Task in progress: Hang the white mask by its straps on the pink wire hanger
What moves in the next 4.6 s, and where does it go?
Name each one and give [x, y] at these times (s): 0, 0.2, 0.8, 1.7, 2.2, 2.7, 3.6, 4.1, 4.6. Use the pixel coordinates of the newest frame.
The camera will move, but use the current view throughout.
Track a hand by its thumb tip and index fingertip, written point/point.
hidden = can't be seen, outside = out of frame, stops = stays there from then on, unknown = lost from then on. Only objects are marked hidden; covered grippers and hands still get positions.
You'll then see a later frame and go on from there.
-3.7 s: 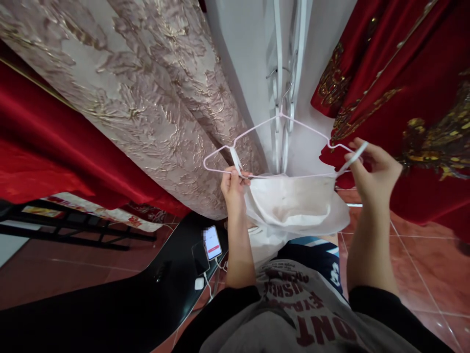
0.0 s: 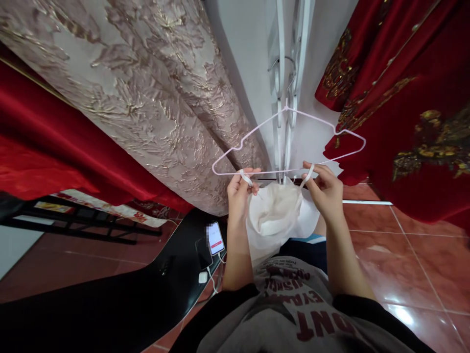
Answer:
white mask with straps: [278, 209] [271, 207] [275, 209] [295, 202] [287, 204] [276, 205] [283, 202] [281, 204] [287, 201]
left hand: [249, 172]/[250, 172] [216, 171]/[213, 166] [233, 150]/[238, 155] [246, 167]/[240, 169] [248, 165]/[240, 168] [254, 180]/[254, 181] [242, 164]/[246, 173] stops
right hand: [301, 175]/[299, 164] [309, 171]/[306, 166] [303, 174]/[304, 170] [344, 145]/[352, 144] [343, 143]/[338, 133] [287, 179]/[285, 172] [321, 177]/[327, 166] [314, 177]/[304, 173] [353, 147]/[371, 130]

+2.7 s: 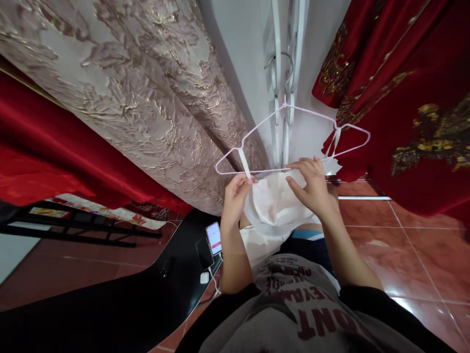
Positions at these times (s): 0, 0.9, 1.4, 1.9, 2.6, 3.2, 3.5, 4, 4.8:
pink wire hanger: [290, 140] [281, 138] [280, 139] [284, 141] stops
white mask with straps: [278, 204] [284, 201] [282, 203] [288, 200] [294, 205] [269, 207] [276, 207] [283, 205] [280, 206]
left hand: [255, 180]/[254, 180] [243, 163]/[246, 172] [240, 163]/[245, 170] [242, 165]/[247, 171] [247, 166]/[252, 172] [223, 165]/[221, 155] [239, 143]/[241, 153] [241, 165]/[241, 167] [236, 162]/[237, 169]
right hand: [287, 178]/[285, 170] [322, 175]/[327, 163] [314, 175]/[305, 171] [353, 144]/[370, 127] [341, 162]/[348, 154] [299, 178]/[303, 168] [300, 178]/[303, 170] [309, 176]/[311, 168] [340, 146]/[341, 139]

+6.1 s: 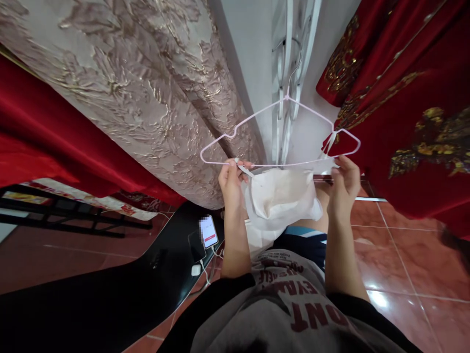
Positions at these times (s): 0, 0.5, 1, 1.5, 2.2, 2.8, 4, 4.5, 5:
pink wire hanger: [283, 133] [282, 136] [282, 136] [285, 134] [287, 135] [288, 136] [289, 136] [295, 135] [295, 135]
white mask with straps: [281, 198] [280, 200] [286, 194] [271, 203] [262, 197] [269, 202] [283, 202] [280, 201] [277, 202]
left hand: [236, 158]/[240, 166] [233, 158]/[238, 167] [230, 159]/[236, 167] [214, 164]/[220, 162] [214, 145]/[211, 139] [234, 138]/[232, 145] [229, 155]/[231, 163] [239, 161]/[241, 161] [223, 164]/[228, 161]
right hand: [330, 171]/[338, 157] [314, 176]/[308, 176] [372, 138]/[380, 131] [303, 169]/[305, 167] [302, 174]/[306, 162] [298, 176]/[304, 167] [326, 141]/[332, 126] [293, 184]/[295, 164] [294, 176]/[296, 165]

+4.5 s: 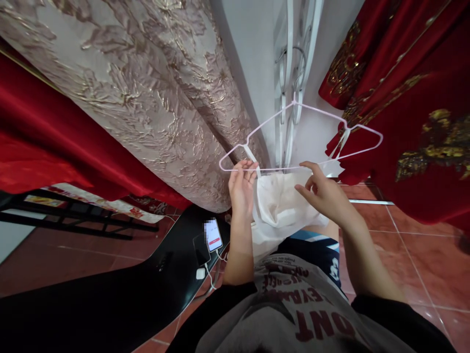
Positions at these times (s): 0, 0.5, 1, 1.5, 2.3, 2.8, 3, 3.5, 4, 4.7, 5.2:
pink wire hanger: [298, 138] [297, 138] [291, 139] stops
white mask with straps: [283, 204] [281, 206] [281, 203] [285, 201] [284, 202] [287, 197] [289, 196] [280, 205] [267, 204] [275, 202] [300, 197]
left hand: [242, 165]/[244, 164] [227, 168]/[231, 165] [237, 162]/[249, 173] [239, 163]/[247, 177] [236, 160]/[243, 176] [237, 161]/[244, 177] [237, 161]/[243, 177] [243, 168]/[248, 170] [232, 159]/[223, 144] [235, 153]/[233, 156] [238, 153]/[242, 162]
right hand: [296, 187]/[298, 167] [298, 179]/[300, 168] [290, 184]/[298, 167] [322, 173]/[319, 174] [320, 161]/[324, 149] [345, 131]/[353, 117] [368, 133]/[379, 122] [304, 169]/[309, 159] [304, 176]/[308, 163] [302, 179]/[307, 170] [360, 150]/[380, 136]

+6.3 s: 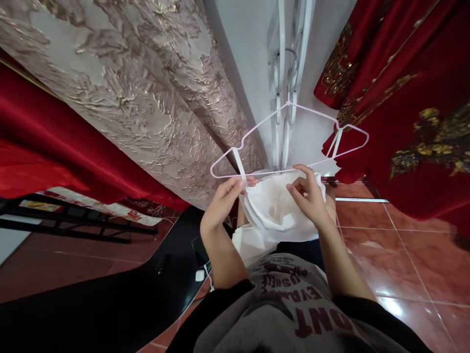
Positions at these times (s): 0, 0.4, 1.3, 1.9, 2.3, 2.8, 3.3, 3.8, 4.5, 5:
pink wire hanger: [289, 140] [286, 140] [279, 139] [279, 140] [289, 139] [284, 139] [285, 141] [287, 140] [288, 138] [284, 139]
white mask with straps: [280, 206] [272, 205] [277, 203] [285, 197] [280, 209] [270, 207] [267, 208] [272, 204] [275, 205] [284, 204]
left hand: [245, 182]/[252, 183] [207, 168]/[214, 150] [230, 165]/[237, 171] [231, 165]/[238, 171] [242, 166]/[248, 172] [216, 173]/[216, 168] [229, 150]/[226, 150] [235, 148]/[237, 146] [232, 160]/[221, 159] [236, 164]/[234, 168]
right hand: [289, 185]/[292, 168] [282, 189]/[285, 169] [316, 174]/[317, 172] [353, 145]/[370, 134] [310, 177]/[304, 171] [304, 169]/[299, 169] [295, 174]/[299, 173] [294, 176]/[301, 171] [289, 177]/[300, 170] [345, 164]/[356, 157]

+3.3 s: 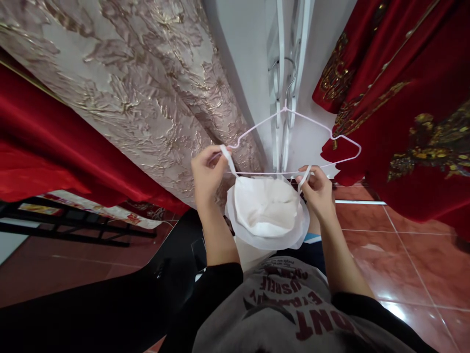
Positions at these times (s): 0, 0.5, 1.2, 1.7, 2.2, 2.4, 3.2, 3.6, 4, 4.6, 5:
white mask with straps: [267, 210] [273, 207] [275, 208] [284, 206] [283, 206] [280, 206] [275, 208] [270, 203] [267, 203] [282, 205] [280, 206]
left hand: [230, 153]/[228, 153] [236, 151]/[238, 149] [233, 162]/[222, 162] [237, 166]/[235, 171] [238, 166]/[235, 173] [239, 167]/[236, 174] [233, 175]/[235, 184] [219, 161]/[214, 150] [203, 163]/[196, 151] [244, 166]/[248, 174] [242, 167]/[247, 175]
right hand: [295, 176]/[299, 175] [294, 178]/[301, 173] [289, 180]/[300, 172] [344, 166]/[355, 159] [325, 149]/[335, 142] [332, 150]/[334, 136] [287, 189]/[293, 172] [286, 191]/[289, 173] [287, 191]/[290, 173] [314, 172]/[321, 156] [317, 166]/[314, 167]

